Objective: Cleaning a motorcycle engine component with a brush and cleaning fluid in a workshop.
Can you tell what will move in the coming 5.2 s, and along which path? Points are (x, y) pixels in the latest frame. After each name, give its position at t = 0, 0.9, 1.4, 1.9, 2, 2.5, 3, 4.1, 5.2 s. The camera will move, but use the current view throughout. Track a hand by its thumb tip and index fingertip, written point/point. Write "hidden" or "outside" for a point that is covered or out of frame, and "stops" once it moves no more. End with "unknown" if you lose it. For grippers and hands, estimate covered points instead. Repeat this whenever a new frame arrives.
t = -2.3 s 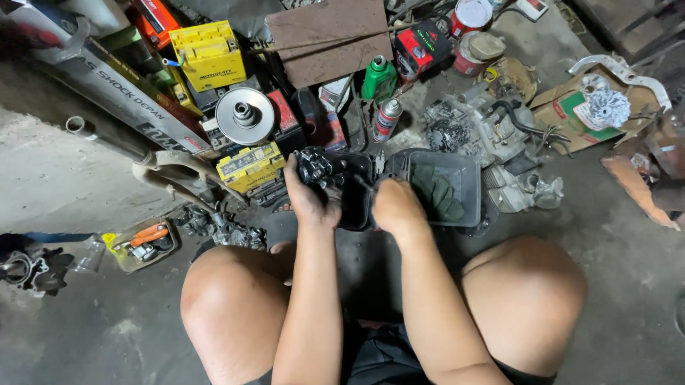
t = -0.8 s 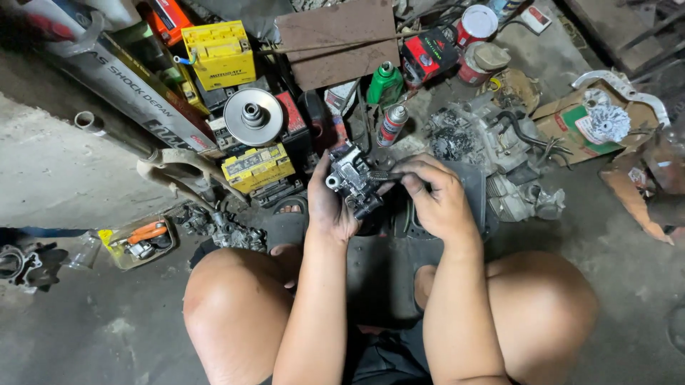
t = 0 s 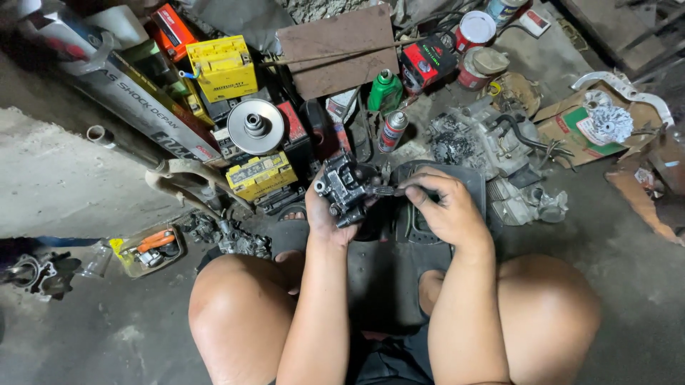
black metal brake caliper: (345, 190) (362, 198) (356, 191) (355, 192) (356, 193) (355, 195) (361, 202) (357, 201) (367, 215)
left hand: (335, 158)/(346, 166) (330, 162)/(358, 156) (322, 157)/(361, 158) (329, 151)/(358, 160) (332, 157)/(359, 162) (333, 161)/(353, 166) (340, 169)/(360, 174) (335, 168)/(365, 150) (349, 177)/(379, 165)
right hand: (405, 189)/(400, 191) (395, 182)/(393, 178) (392, 182)/(389, 180) (390, 192)/(389, 186) (394, 195)/(393, 187) (411, 187)/(407, 182) (406, 193)/(399, 191) (411, 193)/(410, 188) (402, 191)/(398, 189)

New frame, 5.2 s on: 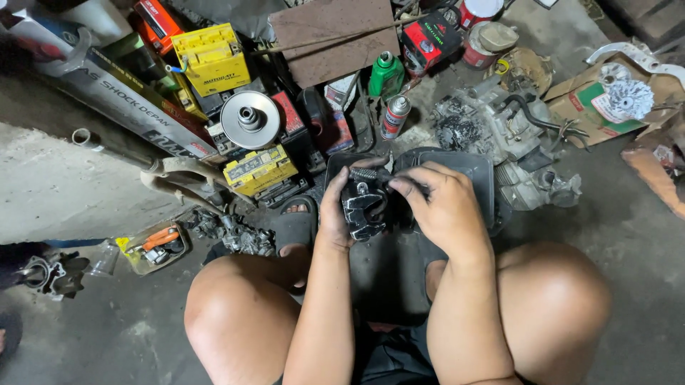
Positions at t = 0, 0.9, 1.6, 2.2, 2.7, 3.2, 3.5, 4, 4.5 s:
black metal brake caliper: (364, 209) (365, 197) (317, 180) (313, 180) (319, 189) (316, 186) (321, 181) (349, 186) (362, 180)
dark toothbrush: (383, 178) (404, 159) (395, 170) (388, 179) (351, 203) (353, 201) (366, 188) (379, 184) (386, 183)
left hand: (343, 169)/(375, 155) (338, 156)/(365, 151) (270, 165)/(308, 150) (265, 166)/(305, 150) (277, 170)/(307, 152) (273, 172)/(298, 150) (284, 167)/(306, 146) (328, 165)/(338, 144) (347, 163)/(349, 140)
right hand: (399, 183)/(394, 181) (415, 162)/(412, 160) (371, 207)/(376, 203) (410, 194)/(405, 187) (371, 212)/(362, 211) (367, 212)/(360, 207) (380, 196)/(374, 190) (393, 194)/(389, 185) (397, 193)/(400, 189)

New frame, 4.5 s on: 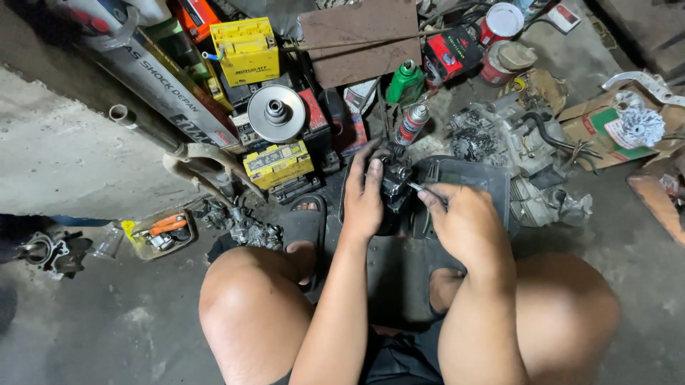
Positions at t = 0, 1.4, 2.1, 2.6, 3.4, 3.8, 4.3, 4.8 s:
black metal brake caliper: (392, 182) (395, 185) (390, 186) (371, 189) (390, 187) (393, 182) (392, 191) (388, 189)
left hand: (379, 163)/(381, 141) (395, 172)/(379, 144) (383, 165)/(374, 149) (349, 158)/(358, 150) (386, 164)/(384, 162) (397, 164)/(384, 161) (385, 162)/(383, 168) (376, 161)/(380, 165)
right hand: (428, 197)/(428, 194) (428, 200)/(429, 192) (427, 199)/(425, 193) (429, 194)/(429, 190) (421, 196)/(419, 193) (424, 194)/(422, 193) (424, 198)/(420, 188) (416, 202)/(411, 196)

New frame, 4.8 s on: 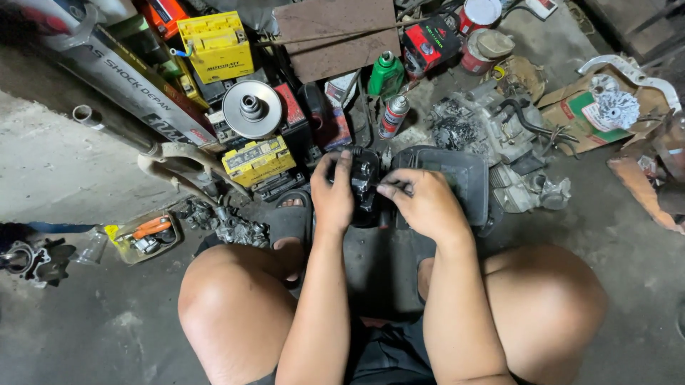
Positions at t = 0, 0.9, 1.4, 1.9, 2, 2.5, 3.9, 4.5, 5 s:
black metal brake caliper: (361, 182) (360, 179) (364, 175) (367, 175) (369, 179) (353, 191) (345, 198) (338, 189) (353, 179)
dark toothbrush: (385, 185) (387, 187) (391, 181) (395, 186) (399, 187) (386, 177) (382, 185) (395, 174) (398, 175)
left hand: (346, 155)/(352, 159) (338, 154)/(348, 157) (340, 158)/(354, 156) (342, 161)/(359, 157) (344, 163)/(361, 160) (307, 158)/(345, 160) (303, 154)/(352, 161) (301, 157)/(340, 156) (361, 170)/(351, 163)
right hand: (388, 193)/(384, 188) (385, 193)/(386, 188) (393, 185)/(388, 191) (397, 189)/(395, 190) (401, 188)/(394, 196) (402, 182)/(398, 177) (395, 190)/(389, 187) (407, 183)/(404, 177) (406, 187)/(403, 179)

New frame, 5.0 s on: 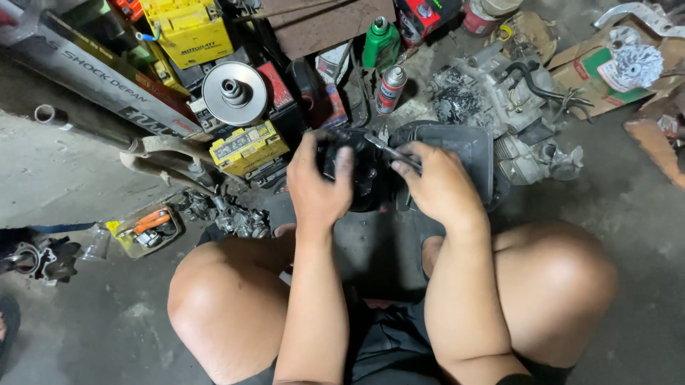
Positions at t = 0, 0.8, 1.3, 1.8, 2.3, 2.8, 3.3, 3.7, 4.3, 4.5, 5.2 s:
black metal brake caliper: (340, 160) (326, 167) (315, 149) (310, 148) (324, 141) (359, 154) (356, 155) (357, 153) (358, 155) (356, 152) (359, 141)
dark toothbrush: (392, 152) (387, 137) (382, 139) (376, 142) (371, 144) (386, 160) (385, 160) (386, 158) (390, 162) (399, 154) (409, 127)
left hand: (347, 150)/(338, 142) (275, 143)/(317, 136) (268, 135)/(313, 129) (265, 127)/(316, 123) (288, 129)/(315, 145) (354, 140)/(351, 127) (344, 132)/(347, 129) (337, 129)/(341, 130) (338, 133)/(339, 135) (334, 130)/(337, 132) (327, 129)/(357, 141)
right hand: (401, 165)/(397, 155) (392, 153)/(385, 148) (376, 178)/(375, 166) (382, 171)/(379, 161) (390, 157)/(387, 146) (397, 168)/(395, 162) (397, 169)/(395, 166) (396, 168)/(396, 162) (397, 172)/(399, 165) (410, 165)/(416, 157) (386, 146)/(389, 140)

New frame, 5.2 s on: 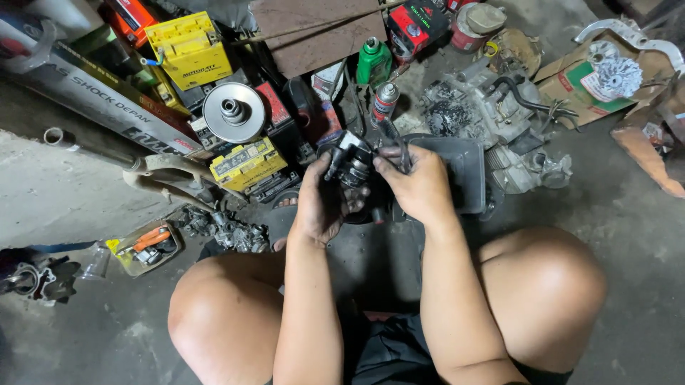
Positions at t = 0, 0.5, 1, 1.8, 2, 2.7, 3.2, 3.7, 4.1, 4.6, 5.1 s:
black metal brake caliper: (351, 159) (332, 160) (340, 167) (320, 161) (328, 162) (345, 157) (345, 158) (347, 164) (349, 161) (348, 170) (352, 167)
dark toothbrush: (398, 144) (391, 146) (385, 155) (376, 168) (362, 173) (373, 170) (372, 169) (369, 175) (371, 176) (369, 180) (376, 178)
left hand: (320, 149)/(350, 159) (331, 138)/(319, 156) (337, 142)/(324, 148) (303, 145)/(319, 145) (318, 139)/(315, 144) (337, 145)/(319, 148) (333, 146)/(319, 150) (332, 152)/(324, 152) (338, 156)/(325, 153) (339, 149)/(331, 153) (343, 159)/(325, 156)
right hand: (378, 163)/(380, 157) (376, 162)/(378, 155) (372, 182)/(368, 177) (403, 180)/(398, 174) (387, 179)/(383, 174) (384, 174)/(384, 175) (379, 175)/(382, 171) (381, 180)/(378, 175) (383, 184)/(381, 178) (380, 188)/(380, 184) (385, 186)/(385, 184)

